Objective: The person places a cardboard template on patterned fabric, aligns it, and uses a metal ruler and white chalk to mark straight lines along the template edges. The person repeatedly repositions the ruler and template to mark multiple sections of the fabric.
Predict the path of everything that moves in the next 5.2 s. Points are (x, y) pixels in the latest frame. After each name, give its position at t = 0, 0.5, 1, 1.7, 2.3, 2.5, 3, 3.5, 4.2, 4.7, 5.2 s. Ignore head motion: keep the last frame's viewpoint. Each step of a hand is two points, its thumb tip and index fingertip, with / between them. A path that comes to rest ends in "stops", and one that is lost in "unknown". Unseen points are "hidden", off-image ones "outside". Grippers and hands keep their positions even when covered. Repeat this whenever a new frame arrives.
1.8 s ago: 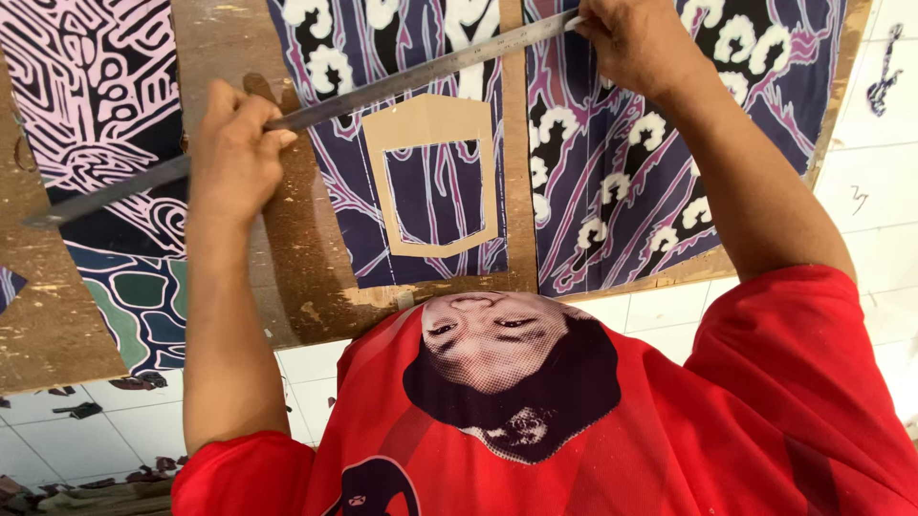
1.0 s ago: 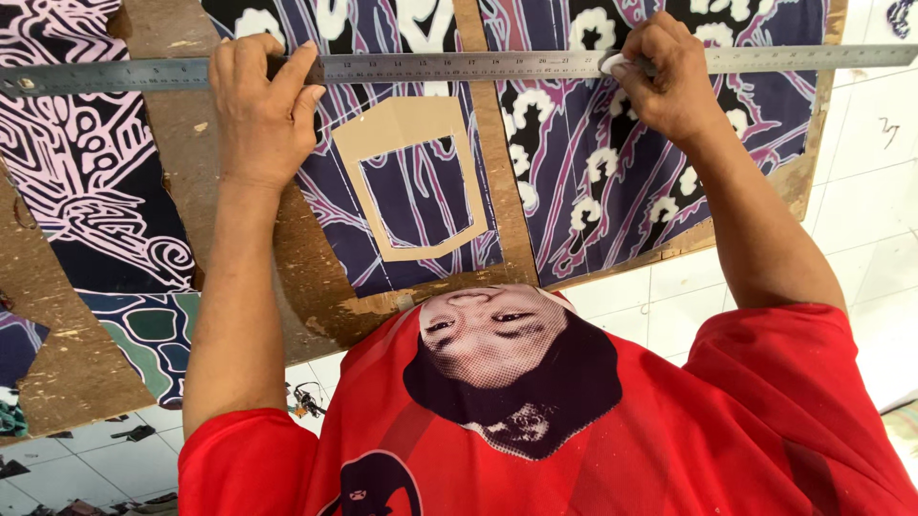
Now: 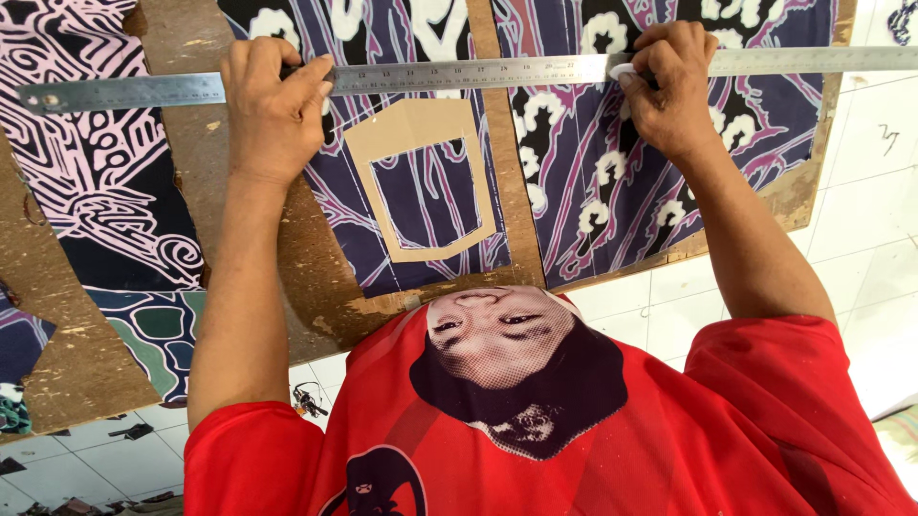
long metal ruler: (514, 72) (508, 70) (504, 71) (493, 78) (471, 81) (470, 81) (492, 79) (523, 88) (493, 254) (485, 243) (479, 244)
white tailor's chalk: (621, 72) (592, 78) (596, 66) (586, 62) (410, 95) (395, 97) (538, 96) (613, 100) (590, 243) (576, 226) (577, 231)
left hand: (321, 89)/(327, 72) (331, 99)/(330, 79) (333, 96)/(329, 82) (332, 98)/(331, 85) (333, 104)/(330, 91) (332, 104)/(330, 91) (331, 105)/(331, 87) (345, 104)/(333, 84) (365, 263)/(358, 250) (374, 273)/(366, 256) (374, 271)/(365, 256)
right hand: (628, 75)/(642, 77) (593, 81)/(607, 82) (605, 71)/(618, 74) (591, 66)/(604, 74) (431, 100)/(419, 88) (417, 102)/(403, 91) (554, 112)/(543, 105) (633, 104)/(635, 100) (595, 244)/(606, 241) (579, 226)/(593, 226) (585, 234)/(590, 234)

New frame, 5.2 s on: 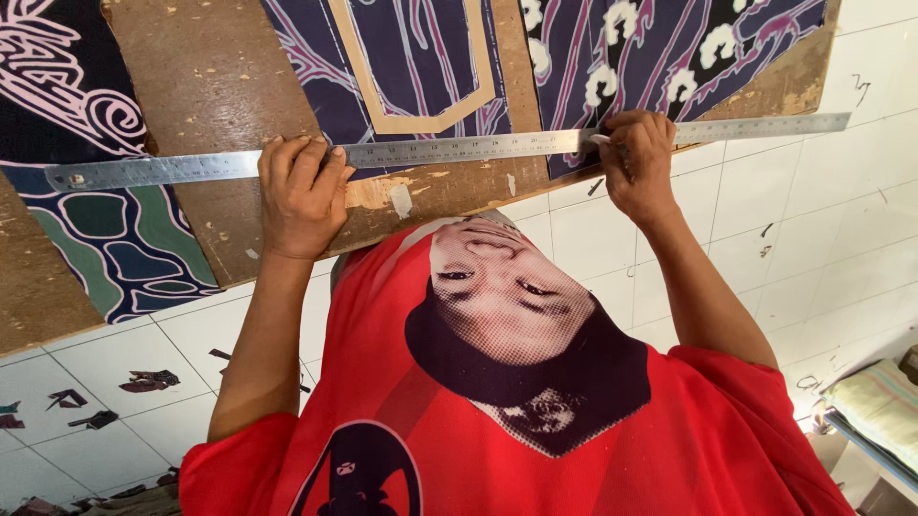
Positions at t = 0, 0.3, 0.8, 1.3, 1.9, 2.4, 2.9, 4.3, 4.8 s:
long metal ruler: (480, 146) (477, 144) (476, 145) (447, 149) (475, 133) (485, 170) (556, 145) (556, 144) (517, 165)
white tailor's chalk: (598, 139) (555, 121) (371, 137) (438, 132) (581, 117) (592, 157) (645, 76) hidden hidden
left hand: (352, 172)/(341, 151) (349, 170)/(340, 150) (342, 175)/(347, 155) (336, 172)/(347, 151) (348, 163)/(338, 137) (354, 186)/(342, 181) (425, 226)/(422, 211) (424, 217)/(432, 198) (421, 220)/(431, 198)
right hand: (606, 144)/(614, 142) (562, 128)/(567, 126) (396, 144)/(378, 133) (464, 141)/(454, 132) (590, 123)/(593, 120) (607, 159)/(611, 152) (663, 70)/(664, 68) (487, 172)/(468, 167) (522, 150)/(509, 157)

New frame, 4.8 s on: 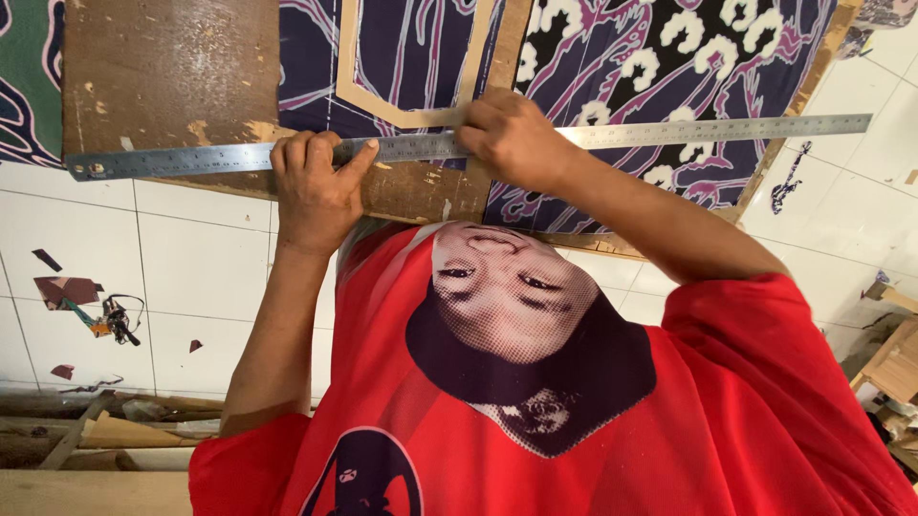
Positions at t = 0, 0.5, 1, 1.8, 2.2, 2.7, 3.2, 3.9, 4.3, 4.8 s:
long metal ruler: (473, 143) (495, 135) (498, 159) (478, 151) (482, 149) (477, 147) (479, 146) (473, 146) (468, 143) (479, 157)
white tailor's chalk: hidden (569, 125) (597, 164) (556, 179) (561, 174) (568, 173) (407, 104) (373, 94) (621, 177) (648, 218)
left hand: (357, 165)/(375, 144) (352, 166)/(345, 137) (339, 155)/(338, 139) (365, 122)/(358, 89) (363, 122)/(355, 90) (362, 122)/(356, 92) (363, 122)/(363, 96) (359, 120)/(359, 99) (350, 122)/(350, 91) (337, 115)/(327, 90)
right hand: (482, 131)/(468, 132) (584, 138)/(583, 136) (607, 163)/(618, 168) (559, 180)/(572, 181) (566, 177)/(577, 179) (569, 175)/(580, 177) (430, 122)/(423, 103) (411, 129)/(401, 106) (622, 184)/(625, 183) (649, 226)/(656, 226)

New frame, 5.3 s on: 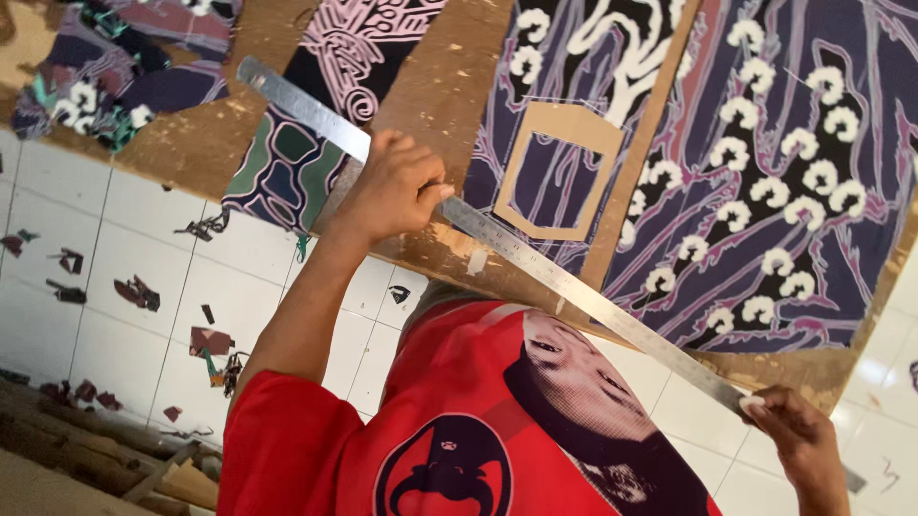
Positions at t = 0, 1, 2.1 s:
long metal ruler: (538, 265) (484, 86) outside
white tailor's chalk: (750, 406) (495, 120) (420, 224)
left hand: (447, 190)/(429, 189) (360, 191)/(352, 152) (226, 148)/(202, 117)
right hand: (757, 406)/(756, 405) (493, 126)/(497, 138) (422, 229)/(433, 226)

